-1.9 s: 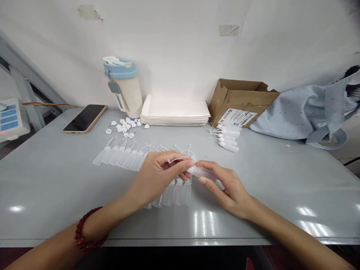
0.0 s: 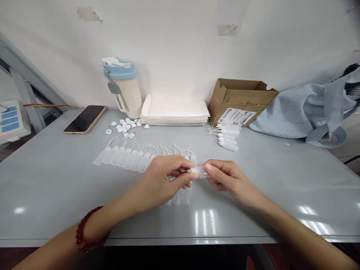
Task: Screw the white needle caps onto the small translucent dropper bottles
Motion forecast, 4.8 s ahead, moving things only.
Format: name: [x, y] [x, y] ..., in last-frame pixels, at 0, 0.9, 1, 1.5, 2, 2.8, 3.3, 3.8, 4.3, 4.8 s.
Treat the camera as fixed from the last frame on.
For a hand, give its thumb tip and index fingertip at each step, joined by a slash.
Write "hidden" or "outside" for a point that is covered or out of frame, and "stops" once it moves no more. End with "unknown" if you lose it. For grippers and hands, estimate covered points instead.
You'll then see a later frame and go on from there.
translucent dropper bottle: [205, 172] [208, 168] [208, 169] [205, 171] [209, 170] [207, 171] [203, 171] [234, 134] [235, 136] [234, 141]
white needle cap: [195, 172] [193, 168] [193, 168] [194, 170] [195, 170] [196, 170] [193, 170] [226, 131] [226, 133] [223, 138]
left hand: [198, 175]/[198, 176] [196, 164]/[198, 170] [196, 166]/[196, 172] [193, 174]/[198, 174] [198, 172]/[197, 180] [195, 173]/[197, 179] [192, 173]/[194, 178] [169, 140]/[169, 146] [140, 123]/[142, 128] [134, 131]/[131, 133]
right hand: [205, 166]/[208, 183] [204, 172]/[197, 163] [204, 172]/[199, 163] [205, 167]/[204, 181] [206, 174]/[201, 170] [203, 169]/[206, 182] [201, 170]/[205, 184] [233, 134]/[229, 131] [234, 137]/[230, 133] [229, 139]/[224, 136]

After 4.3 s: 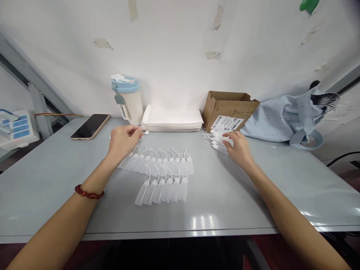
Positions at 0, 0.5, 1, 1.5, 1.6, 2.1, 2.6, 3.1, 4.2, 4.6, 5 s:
translucent dropper bottle: [183, 191] [183, 191] [183, 191] [182, 190] [184, 191] [185, 193] [188, 178] [188, 169] [194, 163] [196, 163] [197, 161]
white needle cap: hidden hidden [133, 137] [145, 133] [147, 134] [165, 145] [180, 155] [180, 156] [182, 158] [183, 161] [184, 161]
left hand: [142, 129]/[143, 134] [136, 137]/[133, 138] [138, 139]/[135, 141] [148, 134]/[148, 130] [150, 134]/[151, 132] [169, 144]/[168, 138] [184, 156]/[185, 155] [184, 156]/[184, 156] [184, 159]/[184, 165] [186, 166]/[188, 167] [189, 163]/[186, 174]
right hand: [225, 141]/[222, 138] [220, 142]/[216, 140] [186, 181]/[186, 173] [178, 209]/[186, 181] [180, 204]/[186, 182] [184, 204]/[187, 183] [187, 188]/[189, 167] [188, 182]/[184, 161] [197, 168]/[188, 158] [198, 166]/[189, 162] [199, 167]/[191, 158]

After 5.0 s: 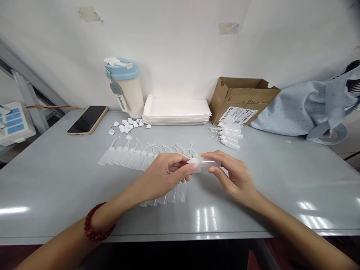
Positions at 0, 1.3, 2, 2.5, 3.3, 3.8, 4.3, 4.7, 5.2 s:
translucent dropper bottle: [209, 164] [207, 169] [233, 128] [233, 126] [231, 130] stops
white needle cap: [193, 164] [192, 169] [221, 124] [222, 124] [220, 128] stops
translucent dropper bottle: [181, 192] [181, 192] [181, 192] [181, 192] [181, 192] [181, 192] [182, 191] [186, 190] [191, 179]
white needle cap: hidden hidden hidden hidden [126, 129] [148, 130] [151, 132] [165, 141] [184, 163]
left hand: [198, 165]/[194, 176] [197, 172]/[186, 188] [165, 138]/[167, 138] [125, 126]/[126, 128] [127, 129]/[128, 134] [145, 126]/[143, 131] [148, 127]/[147, 132] [161, 136]/[159, 141] [181, 153]/[177, 161]
right hand: [210, 168]/[201, 158] [209, 170]/[199, 169] [237, 131]/[233, 126] [237, 127]/[235, 121] [212, 154]/[206, 148] [179, 213]/[183, 176] [178, 207]/[184, 179] [184, 198]/[187, 176] [191, 185]/[192, 171]

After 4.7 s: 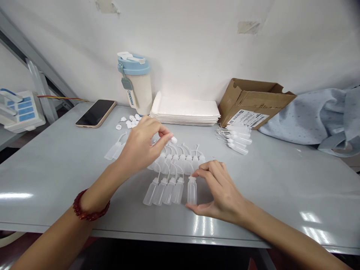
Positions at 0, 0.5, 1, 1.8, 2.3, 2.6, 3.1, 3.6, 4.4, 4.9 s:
translucent dropper bottle: [192, 191] [199, 181] [198, 183] [198, 176] [200, 174] [207, 176] [209, 176] [212, 174] stops
white needle cap: [174, 140] [193, 164] [197, 168] [193, 162] [193, 164] [195, 170] [198, 170] stops
left hand: [171, 134]/[168, 140] [191, 153]/[186, 161] [196, 156]/[191, 163] [199, 164]/[192, 161] [198, 165]/[189, 161] [197, 172]/[190, 167] [200, 174]/[199, 170] [200, 173]/[199, 171] [197, 171]/[201, 172] [203, 178]/[204, 168]
right hand: [189, 200]/[194, 178] [197, 187]/[200, 173] [198, 192]/[197, 174] [203, 185]/[202, 167] [206, 183]/[201, 164] [208, 182]/[201, 169] [211, 173]/[215, 170] [212, 180]/[222, 179] [213, 175]/[218, 175] [212, 179]/[219, 179]

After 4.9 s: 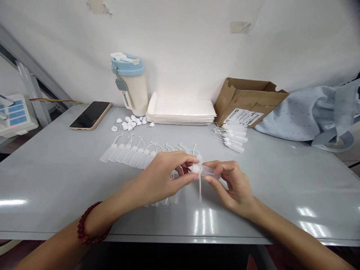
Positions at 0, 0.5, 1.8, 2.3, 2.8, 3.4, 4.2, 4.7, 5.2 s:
translucent dropper bottle: [210, 173] [208, 173] [212, 172] [213, 176] [215, 166] [241, 119] [239, 128] stops
white needle cap: [195, 169] [195, 168] [198, 170] [200, 175] [203, 165] [231, 119] [228, 126] stops
left hand: [199, 177]/[200, 167] [198, 164]/[198, 176] [199, 170]/[193, 183] [199, 180]/[195, 185] [194, 171]/[198, 170] [138, 123]/[142, 123] [155, 126]/[153, 126] [156, 129]/[153, 131] [158, 129]/[151, 133]
right hand: [208, 178]/[215, 177] [206, 177]/[211, 177] [206, 178]/[205, 167] [209, 169]/[210, 187] [213, 158]/[215, 173] [240, 119]/[236, 116] [211, 149]/[205, 145] [174, 201]/[176, 179] [172, 202]/[178, 181]

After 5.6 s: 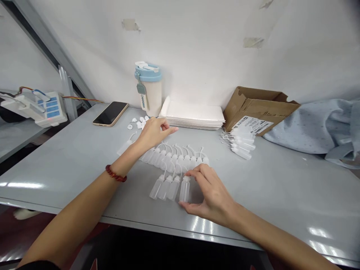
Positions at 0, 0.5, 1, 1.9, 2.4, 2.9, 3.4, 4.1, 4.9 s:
translucent dropper bottle: [184, 191] [207, 166] [204, 169] [212, 165] [216, 166] [221, 170] [218, 170] [221, 171] [225, 173]
white needle cap: hidden [192, 158] [193, 158] [199, 162] [199, 164] [204, 167] [205, 169] [209, 172] [212, 173]
left hand: [176, 128]/[167, 134] [200, 167]/[190, 160] [200, 167]/[190, 159] [201, 160]/[202, 163] [202, 165]/[203, 165] [207, 165]/[206, 165] [205, 172]/[209, 172] [206, 176]/[209, 176] [210, 177]/[214, 175]
right hand: [184, 199]/[184, 176] [205, 180]/[205, 157] [207, 181]/[196, 158] [211, 174]/[204, 157] [208, 171]/[201, 163] [207, 173]/[205, 170] [207, 167]/[212, 172] [210, 168]/[215, 171] [214, 168]/[219, 171]

